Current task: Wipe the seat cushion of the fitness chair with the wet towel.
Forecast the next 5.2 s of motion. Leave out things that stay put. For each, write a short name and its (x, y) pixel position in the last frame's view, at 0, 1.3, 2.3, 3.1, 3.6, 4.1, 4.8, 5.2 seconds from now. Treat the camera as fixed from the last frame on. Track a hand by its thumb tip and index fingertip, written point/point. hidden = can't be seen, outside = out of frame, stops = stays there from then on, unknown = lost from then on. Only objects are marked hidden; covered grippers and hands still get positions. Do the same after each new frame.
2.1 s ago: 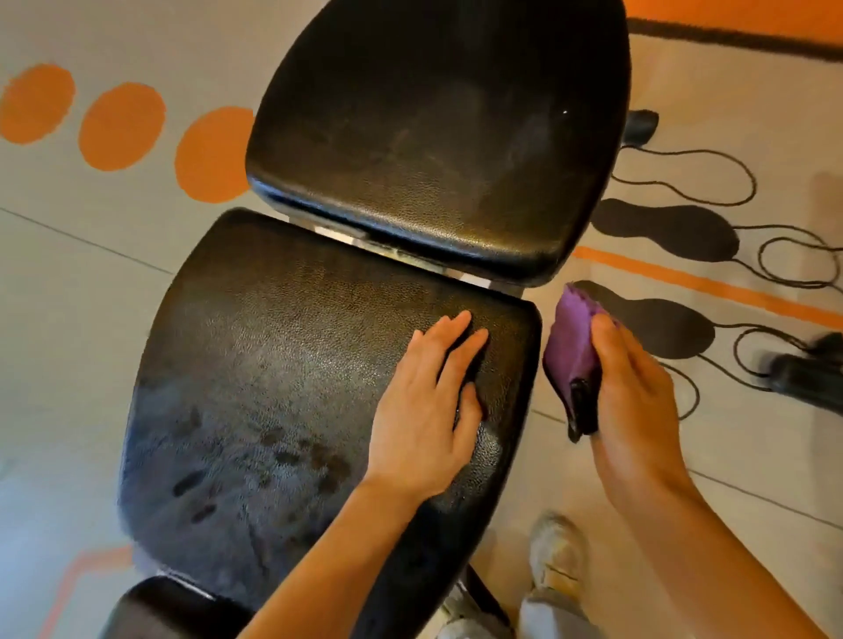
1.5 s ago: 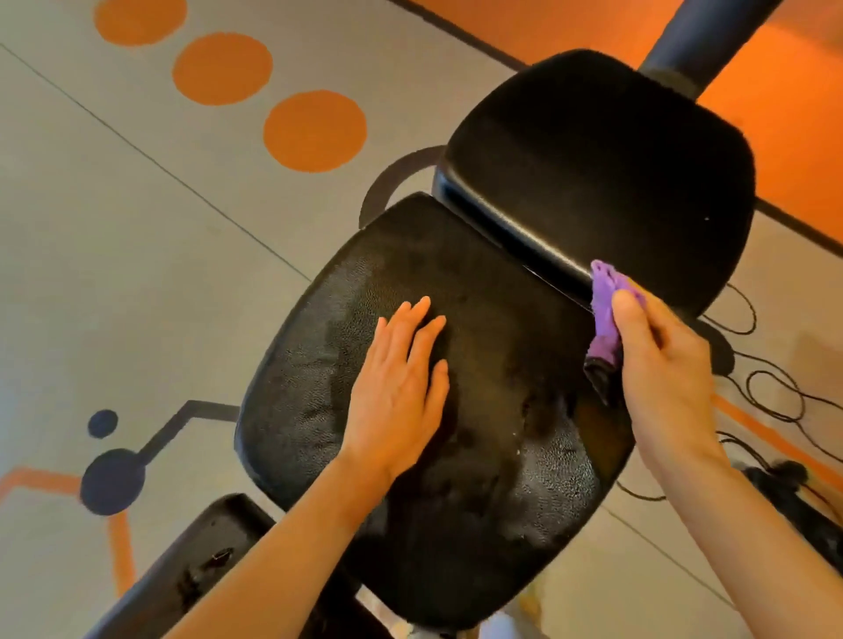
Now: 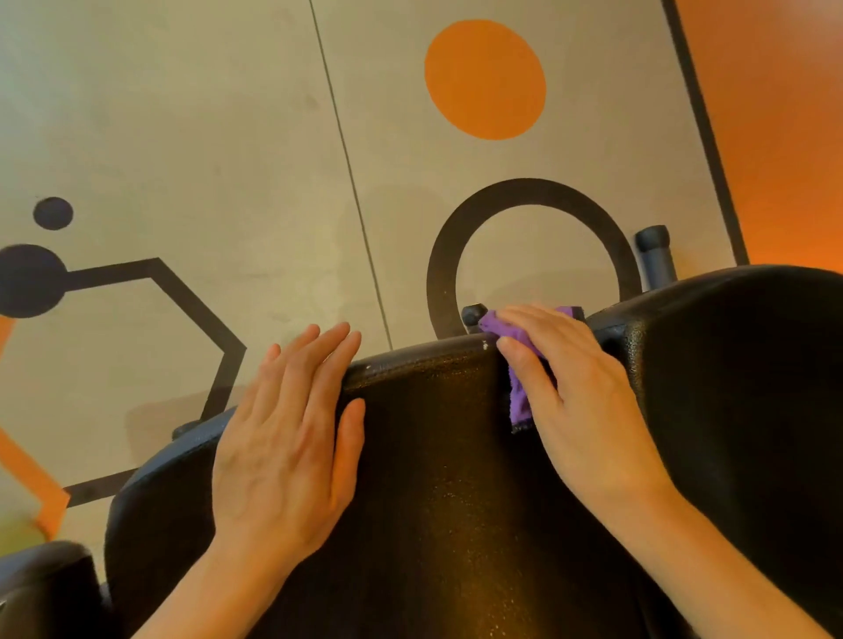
purple towel with black trim: (520, 358) (453, 337) (412, 355) (315, 364) (260, 420) (350, 392) (159, 433) (83, 508)
left hand: (359, 391)/(346, 331) (357, 395)/(350, 348) (224, 409)/(234, 376) (216, 407)/(240, 375) (165, 484)/(155, 411) (159, 482)/(155, 410) (40, 533)/(63, 476) (27, 540)/(59, 481)
right hand: (511, 342)/(493, 308) (431, 320)/(413, 337) (388, 385)/(400, 322) (308, 337)/(324, 375) (260, 475)/(246, 401) (342, 436)/(341, 358) (147, 429)/(184, 420) (66, 492)/(122, 495)

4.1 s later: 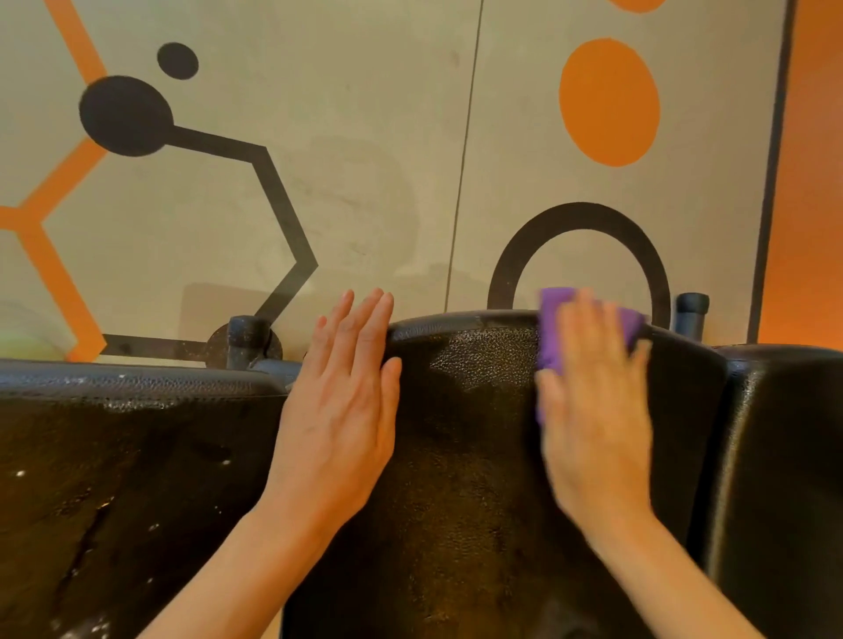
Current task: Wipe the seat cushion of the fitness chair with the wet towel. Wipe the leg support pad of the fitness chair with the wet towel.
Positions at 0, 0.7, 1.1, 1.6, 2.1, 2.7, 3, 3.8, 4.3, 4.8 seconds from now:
purple towel with black trim: (573, 336) (398, 312) (313, 352) (410, 311) (351, 456) (248, 466) (236, 579) (252, 436) (248, 422) outside
left hand: (396, 353)/(385, 291) (282, 360)/(273, 319) (279, 362)/(271, 322) (204, 389)/(214, 336) (204, 400)/(211, 331) (113, 506)/(151, 403) (118, 507)/(151, 406) (114, 509)/(149, 415) (110, 509)/(142, 417) (28, 564)/(131, 474)
right hand: (550, 370)/(571, 305) (412, 305)/(406, 309) (320, 333)/(334, 354) (377, 329)/(382, 293) (334, 519)/(296, 470) (239, 493)/(278, 430) (222, 605)/(274, 529) (242, 451)/(295, 396) (245, 432)/(291, 384) outside

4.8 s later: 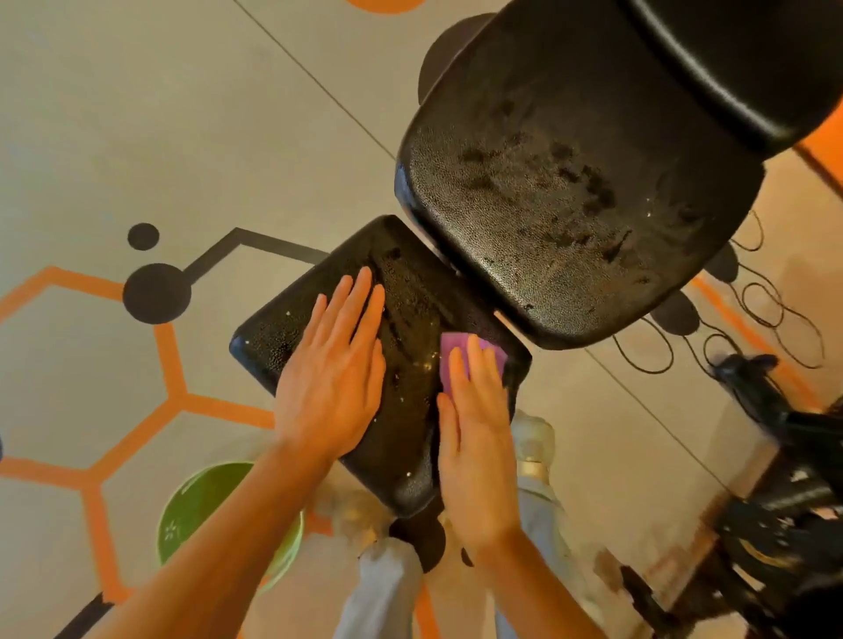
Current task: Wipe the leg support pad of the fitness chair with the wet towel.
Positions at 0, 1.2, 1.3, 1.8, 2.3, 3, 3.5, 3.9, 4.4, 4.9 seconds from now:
purple towel with black trim: (469, 361) (453, 383) (497, 333) (421, 407) (429, 377) (384, 401) (426, 284) (413, 271) (402, 259) (297, 311)
left hand: (379, 337)/(374, 283) (374, 343)/(378, 287) (373, 342)/(378, 285) (374, 343)/(376, 285) (354, 338)/(368, 287) (350, 339)/(369, 287) (341, 335)/(362, 283) (290, 320)/(287, 271) (286, 324)/(287, 275) (250, 327)/(251, 273)
right hand: (445, 392)/(451, 348) (433, 420)/(463, 367) (475, 362)/(498, 319) (380, 443)/(410, 381) (406, 398)/(424, 348) (354, 436)/(369, 377) (407, 307)/(425, 263) (391, 287)/(413, 244) (375, 275)/(404, 234) (274, 341)/(286, 281)

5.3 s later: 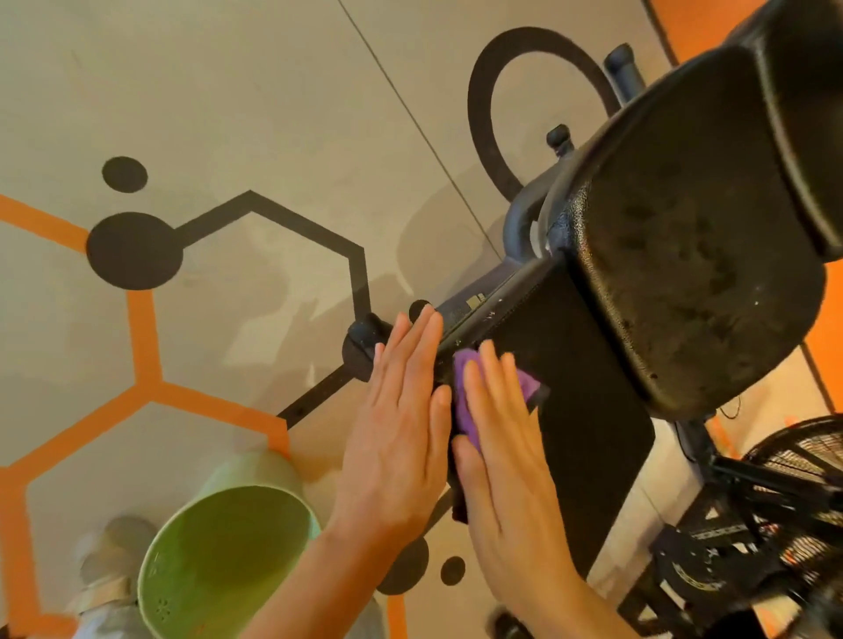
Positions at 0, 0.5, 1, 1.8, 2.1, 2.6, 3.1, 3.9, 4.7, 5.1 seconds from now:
purple towel with black trim: (487, 390) (511, 328) (521, 280) (480, 334) (475, 338) (483, 439) (501, 462) (542, 560) (563, 577) (576, 608)
left hand: (447, 379)/(440, 311) (441, 380)/(424, 310) (440, 382)/(421, 312) (419, 401)/(389, 326) (411, 413)/(387, 338) (409, 423)/(405, 344) (406, 461)/(410, 365) (429, 439)/(471, 385) (443, 445)/(478, 383) (587, 504)/(629, 444)
right hand: (455, 430)/(466, 356) (501, 338)/(497, 283) (537, 243)/(504, 269) (463, 325)/(443, 313) (457, 325)/(442, 300) (459, 473)/(470, 407) (482, 495)/(465, 451) (540, 591)/(504, 536) (555, 609)/(530, 552) (546, 625)/(575, 591)

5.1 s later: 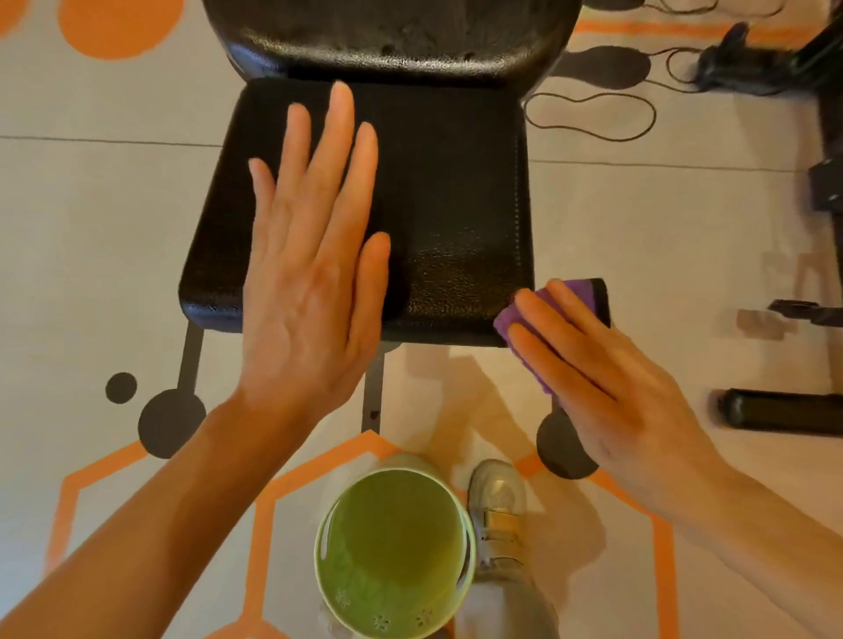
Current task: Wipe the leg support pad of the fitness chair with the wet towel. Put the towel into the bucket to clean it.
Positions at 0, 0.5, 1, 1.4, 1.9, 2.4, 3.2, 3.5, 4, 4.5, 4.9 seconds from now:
purple towel with black trim: (553, 316) (517, 339) (528, 278) (537, 204) (534, 201) (510, 124) (535, 229) (518, 367) (484, 622) outside outside
left hand: (372, 215)/(347, 121) (430, 222)/(421, 155) (443, 221)/(432, 153) (479, 185)/(486, 116) (479, 183)/(478, 120) (476, 185)/(473, 123) (477, 181)/(465, 121) (431, 290)/(423, 225) (411, 593)/(445, 498) outside (439, 625)/(414, 542)
right hand: (559, 359)/(517, 303) (535, 297)/(566, 252) (546, 248)/(492, 261) (535, 181)/(539, 143) (529, 185)/(541, 153) (513, 124)/(508, 106) (531, 212)/(548, 171) (505, 346)/(553, 281) (517, 581)/(519, 526) outside outside

